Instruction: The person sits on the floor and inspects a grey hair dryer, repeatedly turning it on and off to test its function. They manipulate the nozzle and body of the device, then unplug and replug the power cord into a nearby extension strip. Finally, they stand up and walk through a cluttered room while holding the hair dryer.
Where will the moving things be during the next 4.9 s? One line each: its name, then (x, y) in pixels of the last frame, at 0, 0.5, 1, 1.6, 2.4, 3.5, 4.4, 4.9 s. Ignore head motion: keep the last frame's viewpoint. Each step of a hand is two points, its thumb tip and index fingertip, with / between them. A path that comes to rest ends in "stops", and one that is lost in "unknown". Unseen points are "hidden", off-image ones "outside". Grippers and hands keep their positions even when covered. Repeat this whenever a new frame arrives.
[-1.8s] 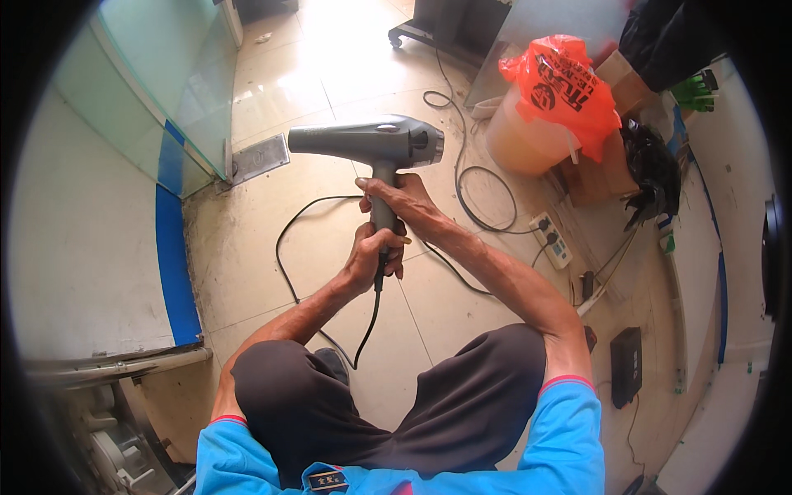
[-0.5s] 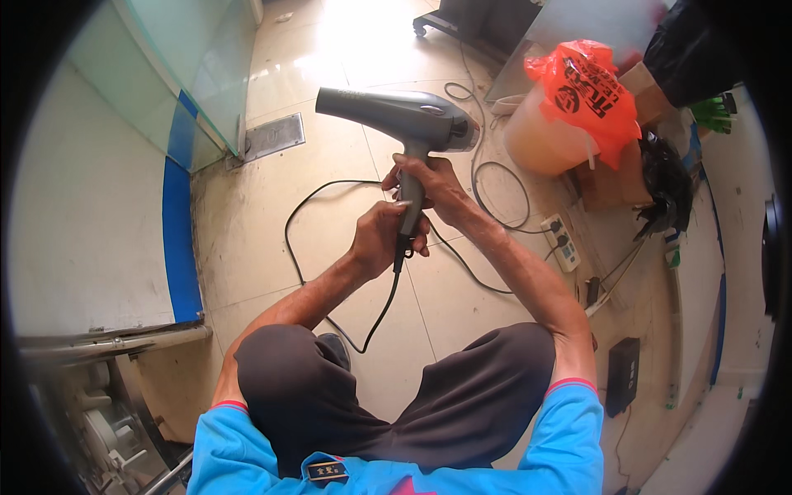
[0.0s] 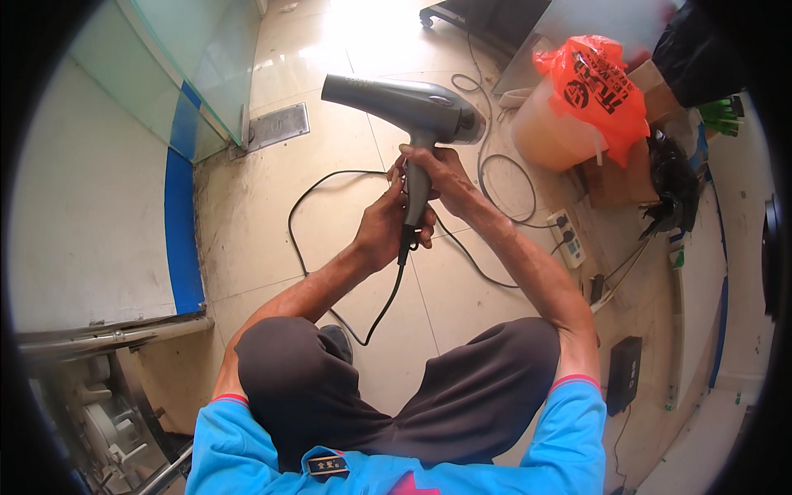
left hand: (394, 175)/(437, 196) (394, 177)/(436, 197) (394, 180)/(434, 197) (395, 180)/(434, 207) stops

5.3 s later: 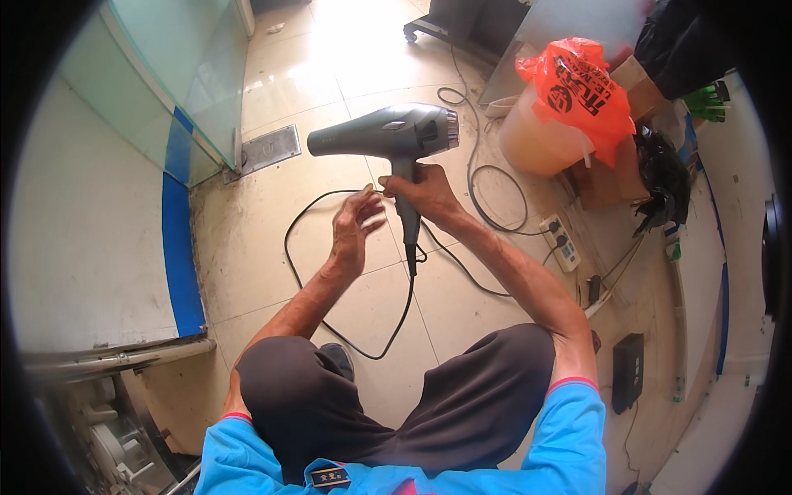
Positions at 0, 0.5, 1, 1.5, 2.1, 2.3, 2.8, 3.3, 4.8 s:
grey corded hair dryer: (400, 139) (365, 162) (355, 158) (355, 159) (379, 147) stops
left hand: (361, 191)/(377, 193) (370, 188)/(384, 188) (357, 189)/(380, 185) (358, 193)/(381, 185) (319, 173)/(328, 171) (303, 143)/(313, 133) (334, 149)/(324, 124) (338, 155)/(325, 133) (357, 191)/(371, 193)
right hand: (386, 181)/(391, 190) (370, 211)/(375, 207) (365, 213)/(363, 219) (366, 219)/(370, 224) (376, 199)/(386, 207) (373, 202)/(383, 209) (378, 198)/(387, 207) (379, 199)/(388, 209) (381, 191)/(381, 204)

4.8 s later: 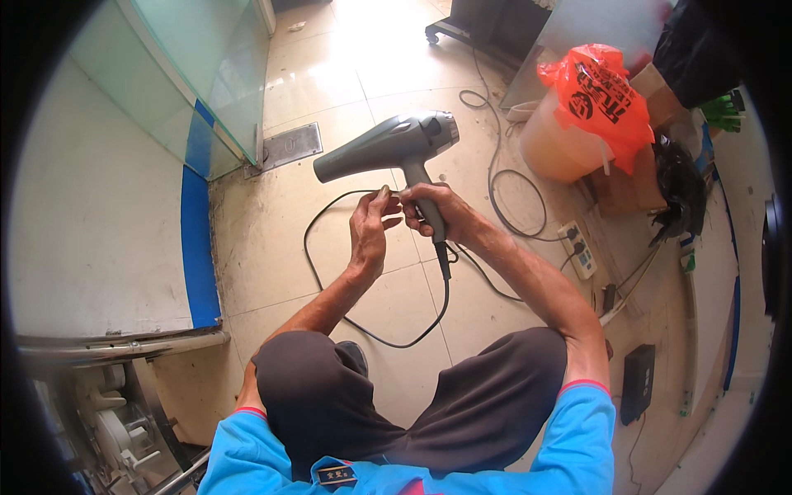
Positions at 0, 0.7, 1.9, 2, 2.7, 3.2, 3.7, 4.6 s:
grey corded hair dryer: (405, 148) (384, 162) (369, 171) (368, 170) (365, 170) stops
left hand: (381, 190)/(394, 193) (395, 194)/(417, 200) (384, 197)/(405, 200) (383, 197)/(404, 200) (382, 204)/(402, 200) (385, 216)/(397, 200) stops
right hand: (405, 191)/(405, 205) (396, 214)/(398, 223) (384, 226)/(396, 233) (384, 226)/(395, 233) (378, 232)/(383, 227) (376, 237)/(377, 217) (375, 233)/(376, 220) (374, 230)/(373, 224)

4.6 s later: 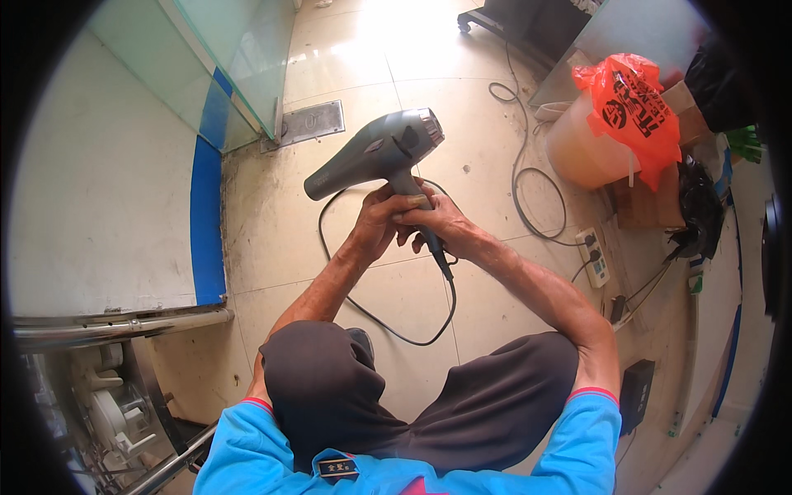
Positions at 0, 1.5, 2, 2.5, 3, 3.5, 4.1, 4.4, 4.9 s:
grey corded hair dryer: (390, 152) (389, 155) (385, 157) (376, 163) (414, 136) (399, 149) (426, 134) (443, 126) (497, 108)
left hand: (411, 198)/(423, 185) (401, 203)/(426, 195) (397, 206)/(420, 198) (404, 201)/(420, 193) (372, 192)/(392, 186) (290, 180)/(317, 170) (298, 178)/(306, 179) (435, 221)/(439, 224) (512, 240)/(503, 238)
right hand: (398, 218)/(397, 211) (391, 224)/(390, 203) (389, 225)/(388, 205) (392, 229)/(391, 205) (416, 195)/(419, 200) (413, 212)/(417, 215) (422, 187)/(427, 195) (434, 179)/(435, 188) (487, 163)/(469, 167)

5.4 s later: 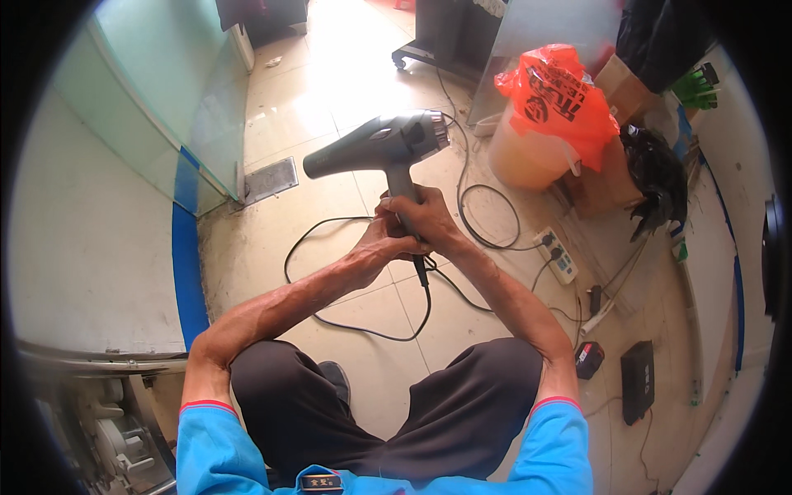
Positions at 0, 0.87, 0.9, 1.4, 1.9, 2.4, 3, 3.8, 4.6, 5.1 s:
grey corded hair dryer: (392, 148) (368, 167) (368, 168) (365, 166) (372, 166) (408, 160) (407, 159) (410, 162) (421, 156) (412, 158)
left hand: (422, 246)/(426, 228) (406, 261)/(415, 243) (405, 261)/(415, 243) (395, 264)/(412, 247) (396, 247)/(405, 240) (414, 243)/(407, 226) (413, 242)/(393, 195) (411, 243)/(391, 196) (401, 242)/(391, 199) (405, 237)/(392, 199)
right hand: (389, 200)/(385, 207) (372, 224)/(377, 224) (371, 225)/(376, 224) (366, 222)/(373, 220) (367, 211)/(371, 223) (399, 189)/(386, 206) (400, 192)/(391, 209) (398, 196)/(389, 209) (397, 190)/(391, 207) (395, 190)/(389, 208)

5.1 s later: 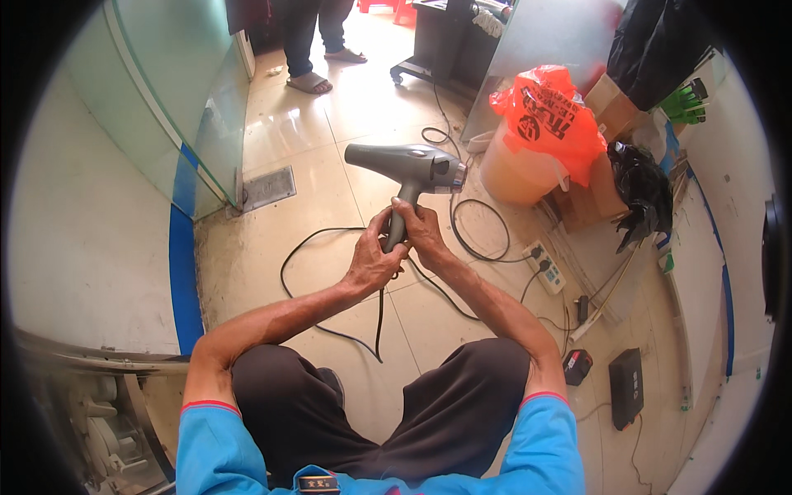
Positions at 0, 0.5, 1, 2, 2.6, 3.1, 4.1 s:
grey corded hair dryer: (415, 172) (411, 171) (410, 172) (409, 176) (398, 177) (389, 181) (323, 259)
left hand: (405, 246)/(394, 210) (406, 244)/(393, 208) (405, 245)/(393, 207) (404, 249)/(398, 220) (403, 250)/(389, 216) (405, 257)/(396, 221) (332, 309)/(332, 289)
right hand: (397, 201)/(390, 219) (396, 201)/(389, 219) (394, 203)/(389, 222) (389, 210)/(384, 226) (386, 215)/(382, 224) (383, 222)/(380, 234) (379, 283)/(390, 288)

